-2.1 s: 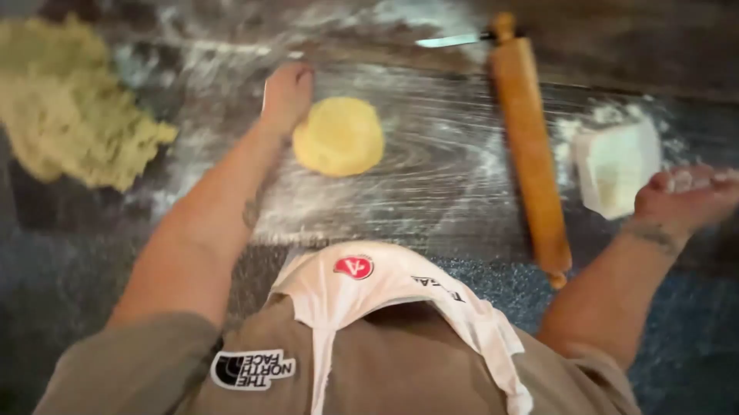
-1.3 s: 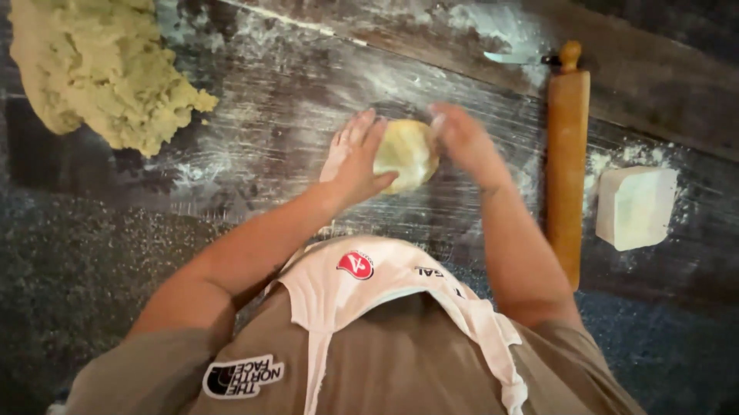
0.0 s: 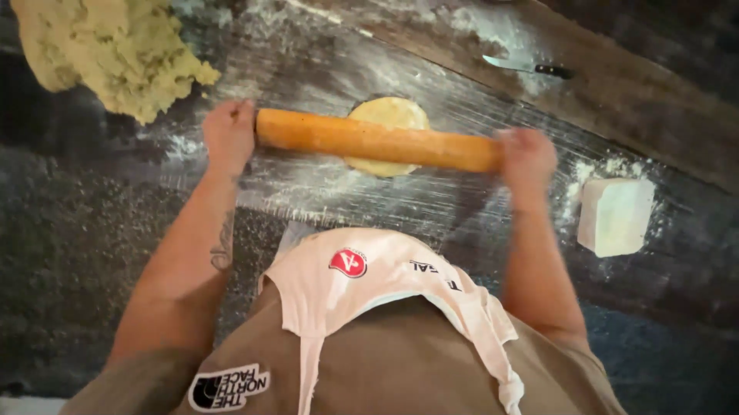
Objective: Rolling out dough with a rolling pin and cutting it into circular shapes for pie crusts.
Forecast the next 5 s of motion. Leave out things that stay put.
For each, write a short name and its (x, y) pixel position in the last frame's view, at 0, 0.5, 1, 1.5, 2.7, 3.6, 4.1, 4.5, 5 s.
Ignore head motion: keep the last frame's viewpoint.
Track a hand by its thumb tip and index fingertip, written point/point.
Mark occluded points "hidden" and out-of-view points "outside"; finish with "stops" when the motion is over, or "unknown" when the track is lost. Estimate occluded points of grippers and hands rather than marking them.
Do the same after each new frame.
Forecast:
wooden rolling pin: (379, 142) (378, 138) (380, 115) (388, 86) (377, 168) (373, 166) (403, 47) (386, 89) (387, 112)
left hand: (248, 101)/(250, 117) (239, 90)/(237, 113) (241, 72)/(238, 92) (246, 32)/(246, 50) (245, 127)/(243, 144) (239, 122)/(236, 145) unknown
right hand: (496, 140)/(498, 146) (519, 139)/(519, 140) (518, 128)/(521, 128) (528, 107)/(523, 121) (508, 173)/(504, 184) (503, 183)/(493, 202) (552, 60)/(551, 81) (537, 107)/(529, 119) (527, 133)/(516, 145)

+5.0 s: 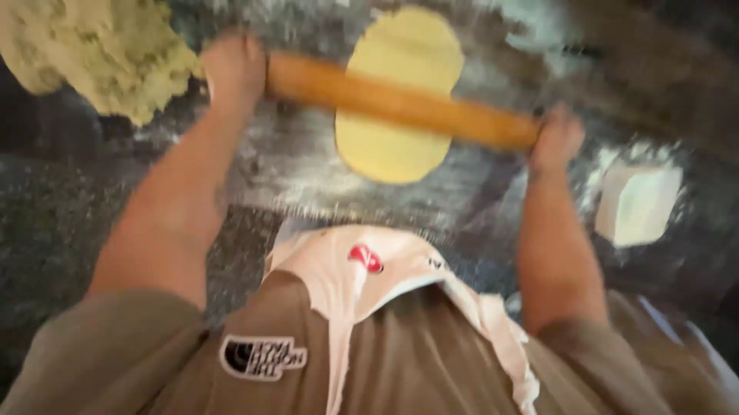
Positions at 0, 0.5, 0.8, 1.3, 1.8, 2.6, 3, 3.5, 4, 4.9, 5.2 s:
flat round piece of yellow dough: (398, 92) (398, 92) (398, 92) (398, 92) (387, 105) (528, 158) (418, 133) (437, 119) stops
wooden rolling pin: (401, 103) (394, 150) (394, 141) (395, 167) (538, 207) (625, 241) (519, 198) (417, 142) (426, 105) (440, 48) (429, 110)
left hand: (256, 56)/(251, 69) (248, 93)/(247, 112) (250, 85)/(247, 106) (285, 87)/(289, 98) (390, 32)/(375, 19) (491, 123)/(478, 121) (365, 119)/(358, 123) (290, 76)/(284, 70) (284, 30)/(278, 46) outside (278, 44)/(276, 62)
right hand: (552, 120)/(539, 133) (528, 164)/(523, 176) (538, 159)/(524, 175) (483, 184)/(492, 178) (517, 214)/(543, 200) (565, 258)/(618, 252) (497, 239)/(536, 207) (513, 172)/(517, 176) (568, 128)/(559, 146) (586, 74)/(582, 92) (576, 108)/(567, 119)

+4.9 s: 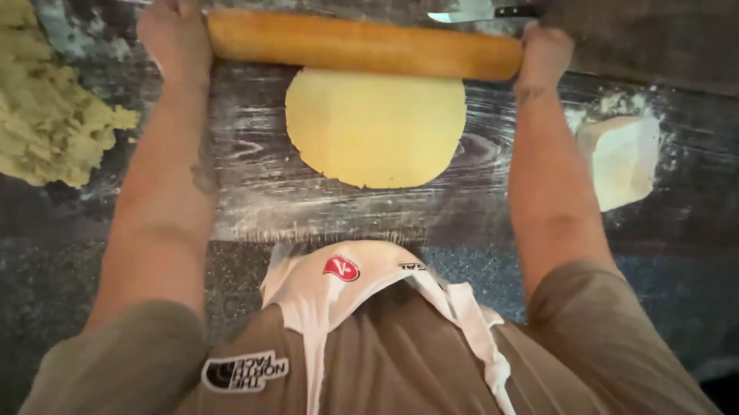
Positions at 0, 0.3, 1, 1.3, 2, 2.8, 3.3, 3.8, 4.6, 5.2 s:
wooden rolling pin: (365, 46) (366, 113) (363, 193) (367, 77) (364, 65) (365, 194) (360, 130) (359, 211) (472, 172) (537, 156)
left hand: (185, 14)/(189, 35) (198, 80)/(202, 97) (207, 171)/(210, 181) (186, 59)/(188, 74) (178, 43)/(184, 66) (213, 175)/(213, 189) (194, 102)/(197, 118) (210, 190)/(215, 204) (341, 72)/(330, 42) (321, 94)/(315, 90)
right hand: (528, 38)/(528, 58) (521, 77)/(515, 90) (499, 164)/(496, 169) (534, 47)/(523, 64) (538, 30)/(530, 56) (500, 165)/(498, 176) (516, 105)/(509, 117) (497, 183)/(494, 196) (471, 202)/(506, 168) (449, 158)/(468, 139)

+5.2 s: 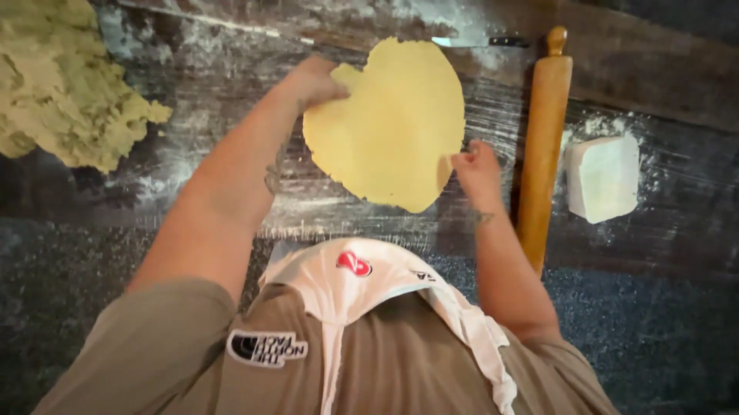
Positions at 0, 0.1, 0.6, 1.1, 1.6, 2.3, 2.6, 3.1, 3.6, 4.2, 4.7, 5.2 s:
flat round piece of yellow dough: (386, 126) (382, 126) (354, 123) (372, 120) stops
wooden rolling pin: (543, 156) (543, 156) (543, 156) (542, 145) (339, 119) (359, 56) (366, 57) (367, 80) (357, 111) (376, 46) (362, 98) (350, 193)
left hand: (346, 90)/(341, 88) (333, 102)/(330, 99) (308, 166)/(307, 170) (325, 184)/(314, 148) (215, 67)/(207, 64) (228, 6)/(222, 27) (235, 8)/(228, 18) (231, 30)/(223, 48) (219, 65)/(213, 83) outside (221, 39)/(218, 54) (245, 118)/(241, 120)
right hand: (458, 154)/(475, 141) (440, 153)/(449, 153) (438, 117)/(439, 110) (515, 182)/(565, 147) (370, 142)/(352, 103) (501, 101)/(495, 121) (505, 98)/(503, 107) (508, 99)/(508, 113) (502, 128)/(498, 137) (516, 71)/(512, 85) (498, 120)/(496, 129) (427, 221)/(438, 198)

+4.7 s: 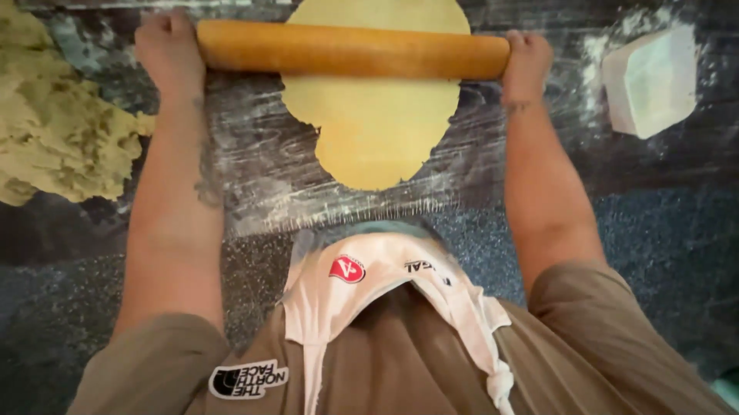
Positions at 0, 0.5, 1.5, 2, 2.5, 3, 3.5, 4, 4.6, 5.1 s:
flat round piece of yellow dough: (373, 90) (373, 90) (298, 123) (342, 91) stops
wooden rolling pin: (352, 52) (355, 162) (507, 77) (346, 106) (354, 24) (350, 50) (356, 49) (355, 126) (376, 151) (585, 71)
left hand: (180, 23)/(183, 42) (230, 108)/(227, 111) (262, 165)/(251, 168) (201, 150)/(198, 147) outside/(172, 17) (176, 45)/(178, 51) (180, 33)/(179, 53) (192, 90)/(194, 109) (238, 98)/(241, 112) (394, 119)/(371, 68)
right hand: (510, 40)/(509, 51) (452, 174)/(458, 147) (490, 132)/(524, 85) (397, 121)/(390, 86) outside/(522, 16) (521, 46)/(522, 45) (514, 34)/(512, 48) (508, 93)/(507, 109) (442, 163)/(453, 134) (561, 108)/(594, 86)

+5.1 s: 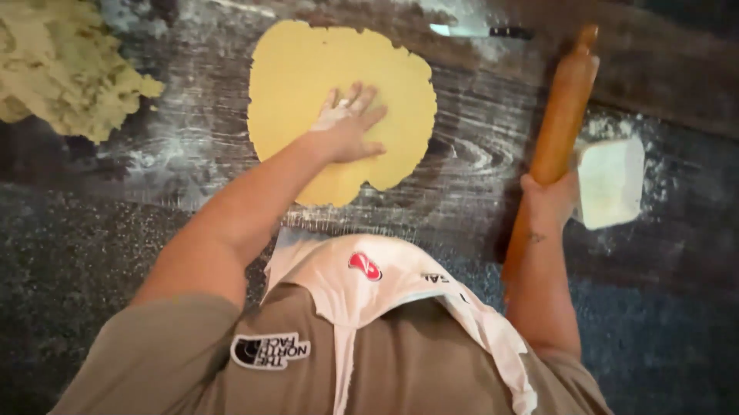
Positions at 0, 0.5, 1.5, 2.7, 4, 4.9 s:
flat round piece of yellow dough: (341, 110) (342, 106) (278, 90) (263, 74) (360, 114) (354, 116)
wooden rolling pin: (554, 150) (542, 141) stops
foil pie pan: hidden hidden outside (471, 3) hidden hidden
left hand: (377, 140)/(370, 92) (268, 54)/(258, 55) (271, 44)/(288, 25) (221, 39)/(252, 19) (284, 47)/(299, 63) outside/(344, 51)
right hand: (525, 174)/(558, 164) (426, 131)/(439, 126) outside (527, 33)/(525, 3) (310, 129)/(332, 91) (318, 131)/(340, 86)

